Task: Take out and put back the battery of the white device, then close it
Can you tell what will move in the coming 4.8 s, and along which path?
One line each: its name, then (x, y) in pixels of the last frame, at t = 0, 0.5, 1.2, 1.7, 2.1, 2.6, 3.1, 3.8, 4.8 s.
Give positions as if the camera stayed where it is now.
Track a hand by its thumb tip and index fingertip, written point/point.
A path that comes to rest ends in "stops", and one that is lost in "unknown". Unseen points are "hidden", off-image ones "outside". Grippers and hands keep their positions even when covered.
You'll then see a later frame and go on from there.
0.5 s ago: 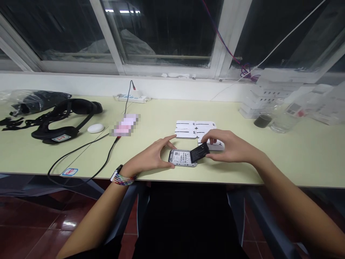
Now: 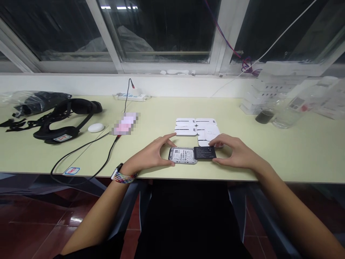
black battery: (205, 153) (204, 153) (204, 154) (205, 154) (204, 154) (202, 154) (190, 149) (182, 153) hidden
white back cover: (212, 133) (212, 133) (212, 133) (212, 133) (212, 133) (212, 133) (212, 133) (212, 133) (183, 148)
right hand: (214, 158)/(211, 148) (213, 160)/(210, 149) (214, 160)/(210, 149) (214, 160)/(210, 149) (214, 161)/(210, 150) (211, 159)/(206, 147) (191, 151)/(183, 137) (187, 157)/(187, 160) (193, 140)/(194, 139)

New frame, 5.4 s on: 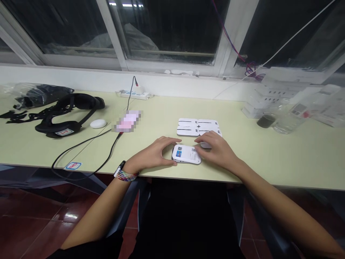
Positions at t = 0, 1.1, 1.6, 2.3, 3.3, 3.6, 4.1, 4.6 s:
white pocket device: (186, 156) (185, 155) (186, 153) (188, 151) (187, 152) (186, 153) (185, 153) (185, 148)
left hand: (178, 164)/(183, 142) (175, 161)/(184, 148) (170, 155)/(182, 147) (174, 150)/(182, 149) (176, 156)/(189, 147) (169, 156)/(186, 147) (173, 156)/(183, 150) (178, 147)/(181, 139)
right hand: (197, 148)/(195, 145) (200, 163)/(194, 155) (200, 158)/(193, 154) (203, 152)/(198, 154) (200, 158)/(187, 151) (202, 157)/(188, 150) (201, 157)/(187, 151) (198, 157)/(190, 138)

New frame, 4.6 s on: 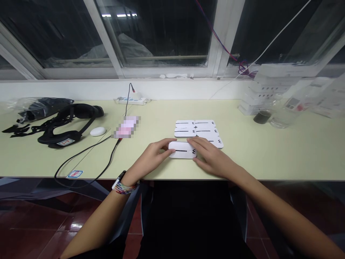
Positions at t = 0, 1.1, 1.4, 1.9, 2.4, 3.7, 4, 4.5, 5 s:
white pocket device: (182, 150) (185, 114) (187, 115) (186, 116) (186, 121) (186, 124) stops
white pocket device: (185, 132) (185, 132) (185, 132) (186, 132) (187, 141) (187, 146) stops
white pocket device: (185, 123) (185, 123) (185, 123) (187, 127) (188, 130) (188, 134) (189, 134) (185, 133) (185, 132)
left hand: (175, 149)/(178, 141) (185, 119)/(187, 113) (187, 119)/(189, 114) (192, 123)/(194, 117) (191, 129)/(194, 123) (189, 132)/(193, 126) (187, 129)/(191, 124) (177, 115)/(182, 114) (178, 116)/(182, 116)
right hand: (196, 157)/(186, 140) (205, 151)/(197, 152) (202, 148)/(194, 138) (200, 128)/(198, 122) (201, 126)/(199, 121) (202, 131)/(200, 125) (204, 128)/(201, 122) (214, 122)/(212, 117) (213, 123)/(210, 118)

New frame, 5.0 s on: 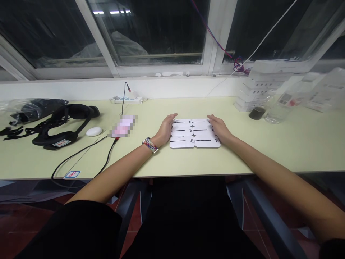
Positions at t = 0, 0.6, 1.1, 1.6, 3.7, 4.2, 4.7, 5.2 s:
white pocket device: (207, 142) (207, 142) (205, 142) (210, 150) (207, 142) stops
left hand: (174, 114)/(178, 114) (176, 115)/(179, 116) (186, 125)/(186, 119) (197, 150)/(202, 139) (171, 117)/(173, 115) (168, 123)/(169, 119) stops
right hand: (209, 120)/(206, 116) (207, 121)/(204, 116) (207, 139)/(201, 136) (216, 160)/(208, 148) (214, 119)/(211, 114) (218, 122)/(215, 124) stops

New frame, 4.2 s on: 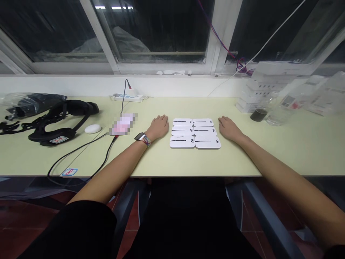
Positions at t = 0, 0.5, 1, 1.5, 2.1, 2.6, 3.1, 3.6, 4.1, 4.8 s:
white pocket device: (208, 142) (208, 142) (208, 142) (208, 142) (208, 145) (211, 160) (200, 161) (194, 163) stops
white back cover: hidden hidden hidden hidden hidden hidden (200, 160) (194, 162) (191, 161) (191, 162)
left hand: (168, 122)/(169, 118) (168, 122)/(170, 119) (167, 122)/(170, 119) (171, 124)/(169, 119) (167, 125)/(171, 117) (168, 125)/(170, 114) (201, 168)/(208, 149) (195, 171)/(200, 153) (191, 171)/(201, 150) (194, 172)/(199, 151)
right hand: (219, 123)/(216, 124) (219, 124)/(216, 124) (219, 124)/(216, 124) (219, 123)/(215, 124) (211, 152)/(204, 149) (217, 160)/(213, 160) (202, 152)/(204, 155) (209, 166)/(207, 168) (203, 167)/(203, 172) (203, 170)/(200, 169)

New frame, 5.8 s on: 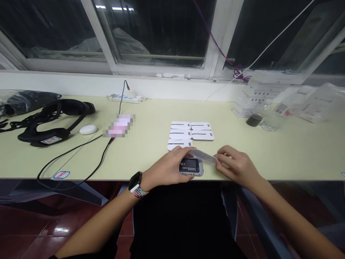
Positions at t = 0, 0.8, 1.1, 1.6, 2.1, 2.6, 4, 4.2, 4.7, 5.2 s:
white back cover: (203, 156) (229, 143) stops
black battery: (189, 165) (189, 165) (184, 165) (181, 166) (181, 165) (187, 162) (211, 163) stops
left hand: (191, 176)/(197, 150) (181, 174)/(186, 154) (182, 175)/(185, 149) (182, 175)/(183, 143) (183, 175)/(184, 144) (182, 175)/(179, 136) (181, 174)/(183, 142) (182, 175)/(183, 142) unknown
right hand: (218, 159)/(215, 162) (235, 144)/(236, 137) (194, 167)/(191, 170) (181, 168)/(184, 168) (180, 167)/(184, 166) (183, 165)/(180, 163) (220, 168)/(217, 158) stops

